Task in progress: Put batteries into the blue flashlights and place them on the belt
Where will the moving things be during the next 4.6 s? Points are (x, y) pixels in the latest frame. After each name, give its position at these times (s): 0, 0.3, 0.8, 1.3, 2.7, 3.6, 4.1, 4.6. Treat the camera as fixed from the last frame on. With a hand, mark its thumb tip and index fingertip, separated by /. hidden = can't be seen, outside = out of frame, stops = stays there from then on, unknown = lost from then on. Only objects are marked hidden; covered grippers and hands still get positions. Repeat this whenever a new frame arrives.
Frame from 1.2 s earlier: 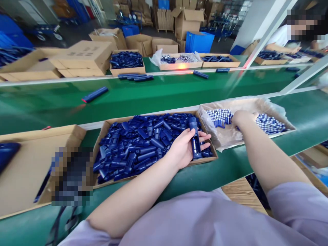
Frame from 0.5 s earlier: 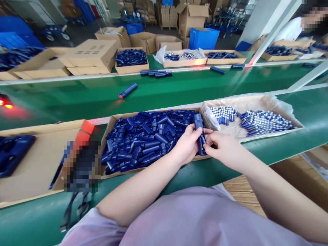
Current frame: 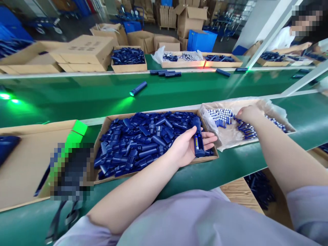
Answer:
blue flashlight: (198, 137) (199, 138) (198, 136) (200, 137) (199, 137) (163, 117) (196, 134) (202, 132)
blue and white battery: (197, 143) (198, 144) (199, 143) hidden hidden (171, 125) hidden hidden
blue and white battery: hidden hidden (207, 141) (206, 142) (204, 144) (174, 124) hidden hidden
blue battery cover: hidden hidden hidden hidden hidden hidden (217, 129) (202, 144)
left hand: (197, 127)/(207, 130) (198, 128)/(209, 132) (197, 127)/(199, 128) (201, 130)/(199, 130) (202, 130)/(199, 131) (164, 111)/(171, 111) (195, 130)/(200, 133) (203, 131)/(205, 131)

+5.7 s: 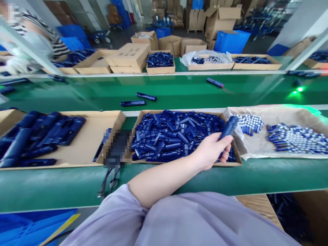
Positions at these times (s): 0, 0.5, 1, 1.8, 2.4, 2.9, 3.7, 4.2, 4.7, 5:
blue flashlight: (227, 134) (139, 82) (155, 88) stops
blue flashlight: (133, 103) (133, 103) (173, 96) (197, 119) (229, 152) (220, 145) (215, 137) (221, 139) (234, 129) (215, 132)
blue flashlight: (147, 96) (147, 96) (179, 94) (215, 127) (198, 124) stops
blue and white battery: hidden hidden hidden hidden (246, 164) (224, 155) (215, 146) hidden hidden hidden
left hand: (233, 139)/(233, 144) (143, 98)/(136, 93) (169, 104)/(176, 93) (207, 125)/(208, 121) (228, 129)/(228, 132) (213, 123)/(222, 128) (206, 121)/(215, 124) (229, 127)/(223, 114) (239, 133)/(237, 111) (213, 114)/(210, 106)

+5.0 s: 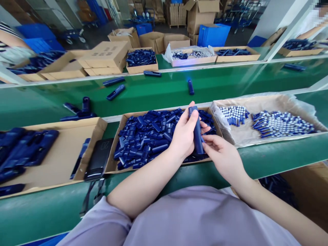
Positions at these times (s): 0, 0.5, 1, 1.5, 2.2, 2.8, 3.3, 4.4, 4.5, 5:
blue flashlight: (197, 131) (198, 130) (193, 130) (193, 132) (202, 129) (201, 132) (199, 131) (209, 139) stops
blue and white battery: hidden (202, 140) (196, 139) (196, 139) (204, 138) (200, 136) (197, 134) hidden hidden hidden
blue and white battery: hidden hidden hidden hidden (254, 111) (205, 136) (200, 134) hidden hidden hidden
blue and white battery: hidden hidden hidden hidden hidden hidden hidden (223, 137) (220, 139) (214, 145)
left hand: (196, 110)/(194, 102) (190, 111)/(202, 108) (185, 111)/(195, 109) (187, 113)/(196, 112) (197, 117)/(203, 117) (198, 120)/(205, 121) (198, 121)/(207, 126) (209, 123)/(213, 134) (208, 123)/(212, 131) (208, 124)/(211, 131)
right hand: (203, 144)/(200, 138) (206, 144)/(204, 142) (199, 155)/(195, 139) (206, 160)/(196, 143) (248, 117)/(254, 116) (213, 136)/(208, 135) (244, 118)/(250, 119) (223, 141)/(222, 130) (219, 142)/(220, 133) (217, 145)/(217, 142)

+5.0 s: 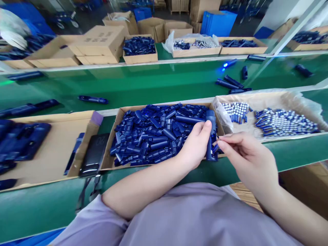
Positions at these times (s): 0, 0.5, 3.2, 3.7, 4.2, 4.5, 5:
blue flashlight: (211, 135) (209, 132) hidden hidden (225, 161) (206, 128) (208, 127)
blue and white battery: (216, 145) (211, 143) hidden hidden (208, 164) hidden hidden
blue battery cover: hidden hidden hidden (191, 130) (215, 110) (226, 136) (210, 141)
right hand: (220, 144)/(220, 141) (217, 153)/(210, 144) (183, 129)/(183, 129) (188, 130)/(191, 130) (215, 113)/(211, 101) (231, 131)/(232, 125) (214, 137)/(213, 131)

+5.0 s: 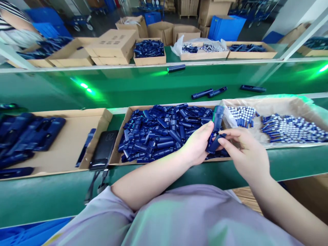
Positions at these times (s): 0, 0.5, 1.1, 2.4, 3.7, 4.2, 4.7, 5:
blue flashlight: (215, 128) (209, 126) (163, 89) (268, 83) stops
blue flashlight: (202, 94) (202, 94) (238, 69) (218, 135) stops
blue and white battery: hidden hidden hidden (261, 106) (216, 141) (218, 143) hidden hidden
blue and white battery: hidden hidden hidden hidden hidden (256, 122) (221, 141) (220, 141)
blue battery cover: (216, 143) (207, 141) hidden hidden hidden hidden hidden hidden
left hand: (216, 122)/(222, 129) (217, 122)/(219, 123) (163, 92)/(163, 88) (217, 128)/(223, 129) (213, 127)/(219, 129) (216, 128)/(222, 129) (218, 130)/(222, 131) (212, 126)/(229, 132)
right hand: (220, 139)/(219, 133) (229, 90)/(226, 88) (234, 74)/(238, 71) (260, 108)/(260, 107) (255, 122)/(253, 123) (257, 128)/(259, 127) (226, 146)/(222, 148) (251, 124)/(253, 121)

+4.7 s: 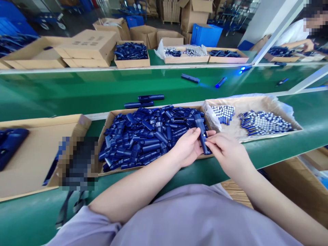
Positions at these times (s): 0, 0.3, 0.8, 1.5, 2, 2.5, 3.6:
blue flashlight: (202, 134) (202, 134) (205, 135) (205, 137) (209, 146) hidden (207, 137)
blue and white battery: hidden hidden (232, 120) (208, 142) hidden hidden hidden
blue battery cover: hidden hidden hidden hidden (161, 134) (184, 128) (204, 146)
left hand: (202, 129)/(206, 130) (196, 126)/(211, 130) (201, 127)/(211, 131) (203, 131)/(206, 134) (204, 135)/(213, 141) unknown
right hand: (209, 144)/(207, 146) (232, 122)/(234, 119) (229, 123)/(230, 116) (213, 151)/(208, 141) (163, 137)/(166, 137) (187, 130)/(188, 125) (211, 148)/(207, 137)

